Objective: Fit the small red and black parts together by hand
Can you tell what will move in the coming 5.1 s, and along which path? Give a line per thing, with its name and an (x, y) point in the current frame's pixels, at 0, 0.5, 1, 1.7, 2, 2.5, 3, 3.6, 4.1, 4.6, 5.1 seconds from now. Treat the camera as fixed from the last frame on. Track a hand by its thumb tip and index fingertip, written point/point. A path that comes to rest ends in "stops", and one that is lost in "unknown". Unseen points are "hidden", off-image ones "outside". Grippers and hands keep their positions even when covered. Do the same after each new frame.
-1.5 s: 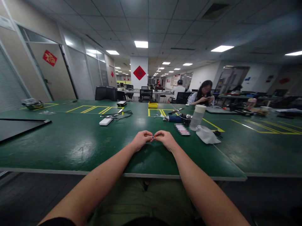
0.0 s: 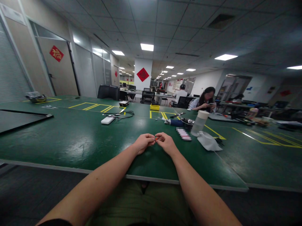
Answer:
left hand: (156, 140)/(155, 138) (151, 146)/(153, 140) (153, 140)/(153, 138) (155, 141)/(154, 137) (153, 138)/(152, 135) (153, 139)/(152, 136) (155, 142)/(155, 138) (155, 143)/(156, 140) (155, 140)/(157, 138) stops
right hand: (157, 141)/(155, 136) (151, 149)/(147, 144) (156, 141)/(155, 136) (154, 143)/(153, 136) (156, 142)/(156, 139) (155, 142)/(155, 142) (155, 142)/(155, 143) (158, 141)/(157, 141) (160, 141)/(159, 140) stops

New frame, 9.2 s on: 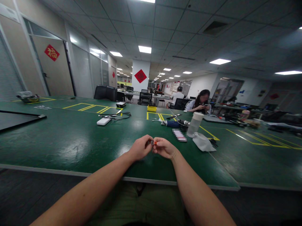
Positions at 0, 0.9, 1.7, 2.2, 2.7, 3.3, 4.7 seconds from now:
left hand: (151, 145)/(153, 143) (151, 144)/(153, 143) (151, 144)/(153, 143) (151, 144)/(153, 142) (151, 145)/(153, 143) (151, 146)/(154, 143) (150, 141)/(151, 136)

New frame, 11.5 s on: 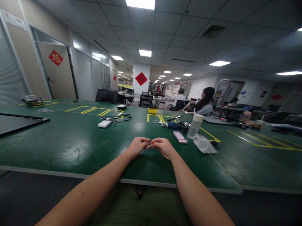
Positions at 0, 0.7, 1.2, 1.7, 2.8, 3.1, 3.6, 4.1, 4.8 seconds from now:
small red, black and silver part: (149, 143) (149, 143) (150, 143) (150, 142) (150, 135) stops
small orange-red plastic piece: (152, 144) (152, 144) (152, 144) (152, 143) (153, 135) stops
left hand: (150, 144)/(152, 142) (149, 144)/(152, 143) (150, 144)/(152, 142) (150, 143)/(150, 140) (151, 133)/(153, 133) (149, 133)/(152, 133) stops
right hand: (153, 145)/(152, 143) (153, 145)/(152, 143) (153, 145)/(152, 142) (153, 144)/(153, 142) (154, 134)/(153, 133) stops

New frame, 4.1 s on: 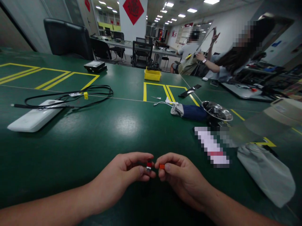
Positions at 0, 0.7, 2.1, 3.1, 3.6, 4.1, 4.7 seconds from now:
right hand: (164, 167)/(161, 164) (165, 167)/(161, 165) (165, 169)/(161, 166) (164, 170)/(162, 167) (164, 172)/(163, 166) (165, 171)/(162, 168) (168, 162)/(161, 167)

